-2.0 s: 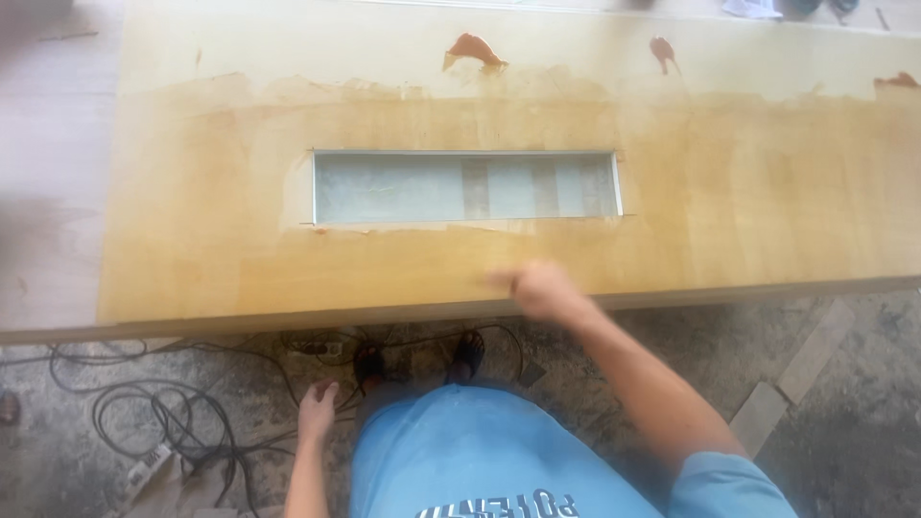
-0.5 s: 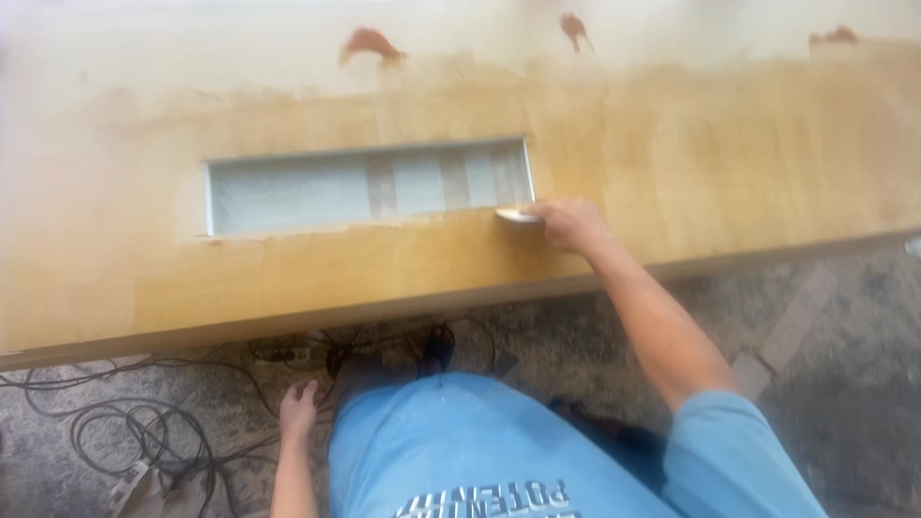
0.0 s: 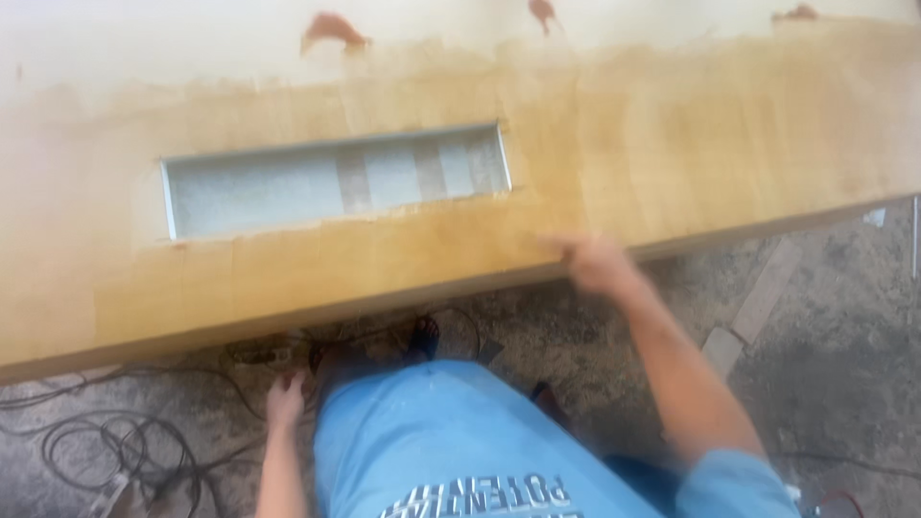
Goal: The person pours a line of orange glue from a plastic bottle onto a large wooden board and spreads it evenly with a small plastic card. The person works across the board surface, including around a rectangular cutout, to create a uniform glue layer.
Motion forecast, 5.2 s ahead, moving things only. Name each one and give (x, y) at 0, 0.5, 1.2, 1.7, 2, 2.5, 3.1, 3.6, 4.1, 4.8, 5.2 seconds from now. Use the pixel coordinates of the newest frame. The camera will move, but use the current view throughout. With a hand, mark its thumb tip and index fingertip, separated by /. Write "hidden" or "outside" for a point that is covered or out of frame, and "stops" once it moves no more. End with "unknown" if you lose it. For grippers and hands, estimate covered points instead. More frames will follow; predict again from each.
white plastic spreader card: (558, 243) (598, 219) (600, 231) (577, 263) (524, 200) (449, 207) (512, 243) (510, 239) (493, 229) (454, 168) (420, 213)
left hand: (298, 381)/(296, 383) (290, 413)/(286, 411) (309, 388)/(311, 387) (290, 405)/(292, 401) (244, 376)/(248, 369) (139, 317)/(144, 311) (192, 285)/(198, 279) (270, 289)/(275, 284) (303, 300)/(309, 296) (319, 269)/(320, 262) (320, 275)/(318, 268)
right hand: (575, 266)/(560, 270) (602, 207)/(605, 206) (627, 230)/(582, 239) (612, 267)/(582, 262) (527, 200)/(533, 188) (450, 231)/(455, 194) (514, 214)/(532, 160) (525, 254)/(516, 210) (498, 233)/(496, 229) (461, 169)/(461, 155) (430, 215)/(422, 200)

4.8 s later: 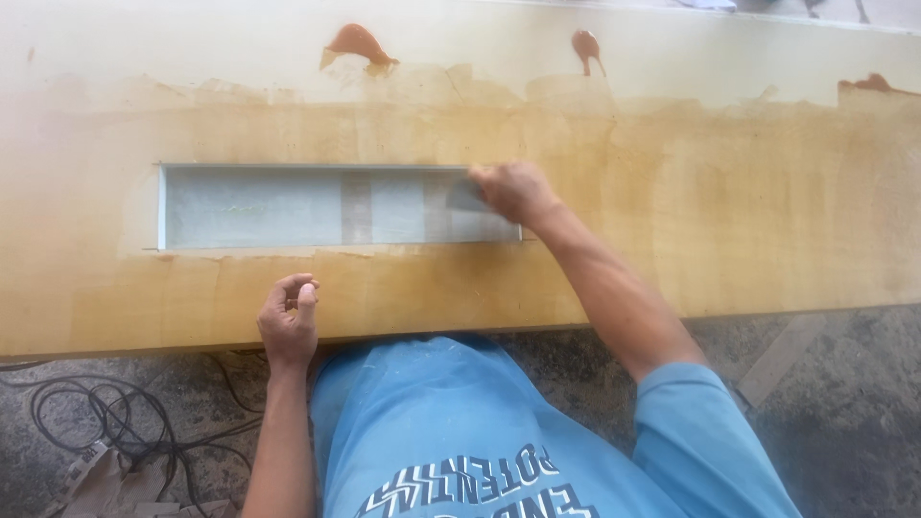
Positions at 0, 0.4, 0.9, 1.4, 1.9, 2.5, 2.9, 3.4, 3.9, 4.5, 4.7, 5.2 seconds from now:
white plastic spreader card: (472, 197) (427, 240) (415, 200) (387, 239) (356, 253) (310, 251) (280, 247) (246, 234) (233, 207) (185, 246) (203, 229) (212, 238)
left hand: (309, 287)/(311, 279) (310, 292)/(310, 283) (257, 336)/(266, 334) (268, 371)/(269, 373) (249, 362)/(249, 367) (208, 369)/(213, 372) (193, 377)/(202, 380) (181, 385)/(194, 388) (169, 385)/(183, 386) (162, 389)/(178, 392) stops
right hand: (479, 200)/(482, 184) (437, 243)/(431, 226) (431, 209)/(429, 193) (398, 229)/(395, 218) (363, 246)/(362, 230) (318, 242)/(319, 229) (290, 241)/(286, 228) (262, 226)/(261, 211) (251, 212)/(247, 198) (193, 240)/(194, 226) (212, 227)/(220, 214) (225, 238)/(225, 220)

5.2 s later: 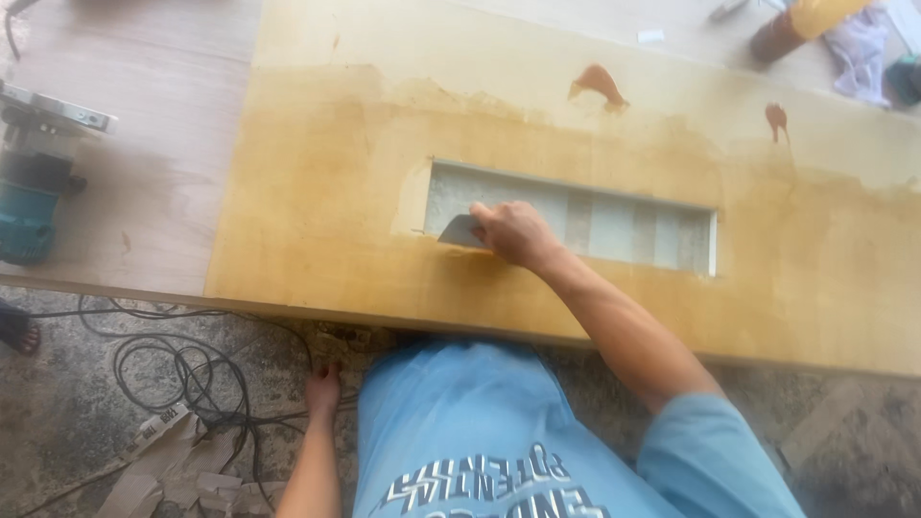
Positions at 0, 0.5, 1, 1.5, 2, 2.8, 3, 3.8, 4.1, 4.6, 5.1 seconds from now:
white plastic spreader card: (465, 233) (479, 246) (506, 210) (535, 257) (572, 266) (623, 279) (641, 230) (691, 285) (687, 248) (755, 309) (749, 313)
left hand: (336, 355)/(335, 360) (351, 359)/(351, 364) (385, 346)/(378, 349) (405, 375)/(406, 379) (427, 364)/(415, 366) (462, 366)/(447, 372) (461, 362)/(447, 368) (461, 345)/(453, 354) (454, 349)/(450, 376) (457, 346)/(449, 350) (439, 355)/(432, 354)
right hand: (477, 236)/(480, 220) (495, 245)/(496, 231) (514, 213)/(515, 209) (545, 242)/(552, 251) (584, 264)/(585, 257) (634, 270)/(633, 262) (656, 240)/(656, 239) (720, 278)/(707, 287) (709, 247)/(700, 253) (761, 312)/(753, 320) (760, 327)/(748, 306)

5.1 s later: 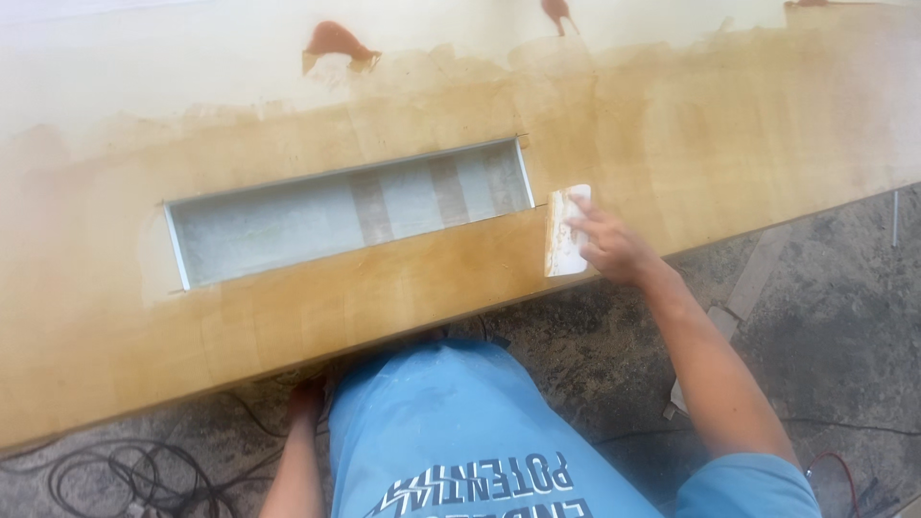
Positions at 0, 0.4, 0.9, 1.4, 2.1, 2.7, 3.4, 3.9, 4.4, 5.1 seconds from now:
white plastic spreader card: (568, 230) (605, 226) (538, 234) (387, 267) (233, 336) (523, 266) (473, 261) (51, 432) (267, 203) (416, 59)
left hand: (330, 374)/(329, 373) (312, 377)/(317, 369) (279, 384)/(280, 389) (268, 387)/(276, 386) (262, 425)/(259, 432) (343, 432)/(339, 441) (243, 433)/(249, 434) outside (170, 482)/(175, 486) outside/(39, 460)
right hand: (582, 241)/(567, 223) (598, 218)/(606, 210) (536, 223)/(535, 254) (376, 287)/(382, 288) (247, 340)/(249, 354) (554, 269)/(521, 291) (468, 265)/(472, 270) (61, 457)/(64, 448) (302, 236)/(287, 218) (405, 48)/(420, 46)

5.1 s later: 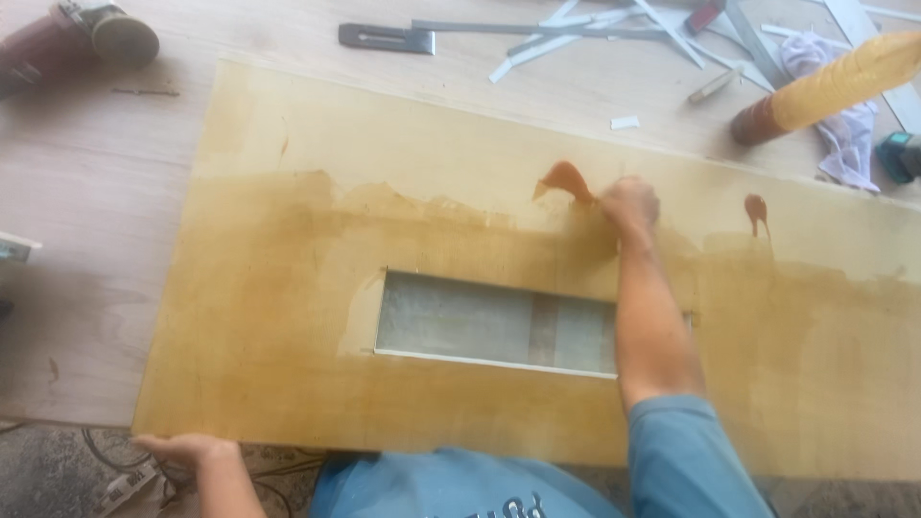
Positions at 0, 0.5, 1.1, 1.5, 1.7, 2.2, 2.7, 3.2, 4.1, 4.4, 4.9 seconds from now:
white plastic spreader card: (616, 204) (475, 163) (322, 205) (282, 266) (280, 321) (354, 314) (304, 287) (290, 296) (325, 284) (317, 436) (315, 283)
left hand: (135, 444)/(154, 432) (148, 442)/(158, 444) (171, 422)/(176, 429) (171, 417)/(178, 413) (144, 446)/(165, 418) outside/(274, 517) outside outside outside outside (182, 515)/(185, 510)
right hand: (613, 195)/(622, 194) (473, 159)/(476, 163) (341, 217)/(348, 223) (311, 281)/(307, 280) (313, 317)/(294, 320) (385, 302)/(362, 318) (339, 271)/(329, 280) (329, 292)/(332, 291) (363, 296)/(356, 298) (348, 445)/(352, 449) (335, 298)/(337, 286)

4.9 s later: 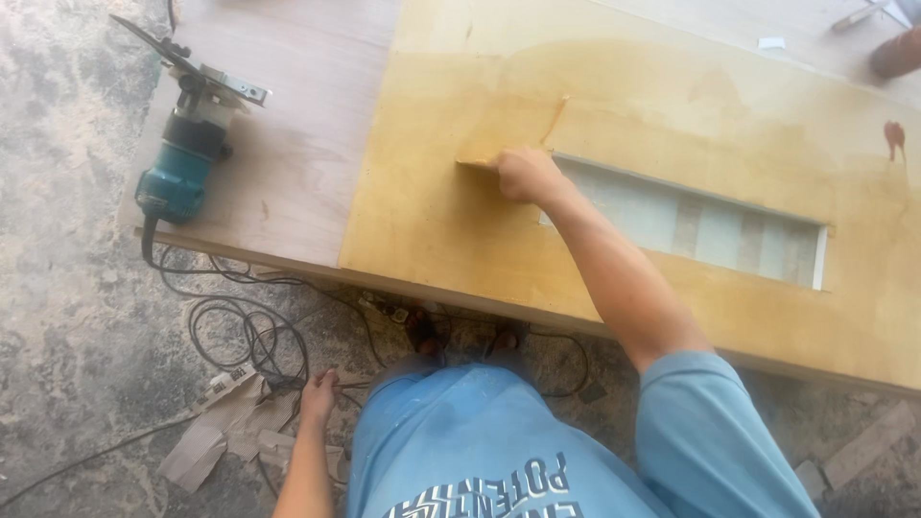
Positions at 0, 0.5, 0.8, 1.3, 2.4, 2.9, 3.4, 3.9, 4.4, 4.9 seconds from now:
white plastic spreader card: (484, 163) (455, 289) (508, 224) (521, 216) (550, 73) (466, 109) (419, 279) (615, 105) (449, 80) (474, 132)
left hand: (334, 372)/(329, 374) (345, 372)/(340, 373) (350, 360)/(346, 360) (356, 367)/(355, 368) (341, 379)/(340, 388) (333, 331)/(336, 331) (358, 389)/(359, 389) (308, 385)/(310, 388) (225, 297)/(233, 299) (217, 327)/(222, 333)
right hand: (504, 175)/(499, 170) (481, 298)/(481, 301) (538, 262)/(527, 270) (544, 242)/(538, 252) (540, 60)/(553, 82) (487, 128)/(484, 133) (453, 278)/(422, 270) (608, 105)/(616, 108) (450, 90)/(459, 92) (483, 131)/(490, 135)

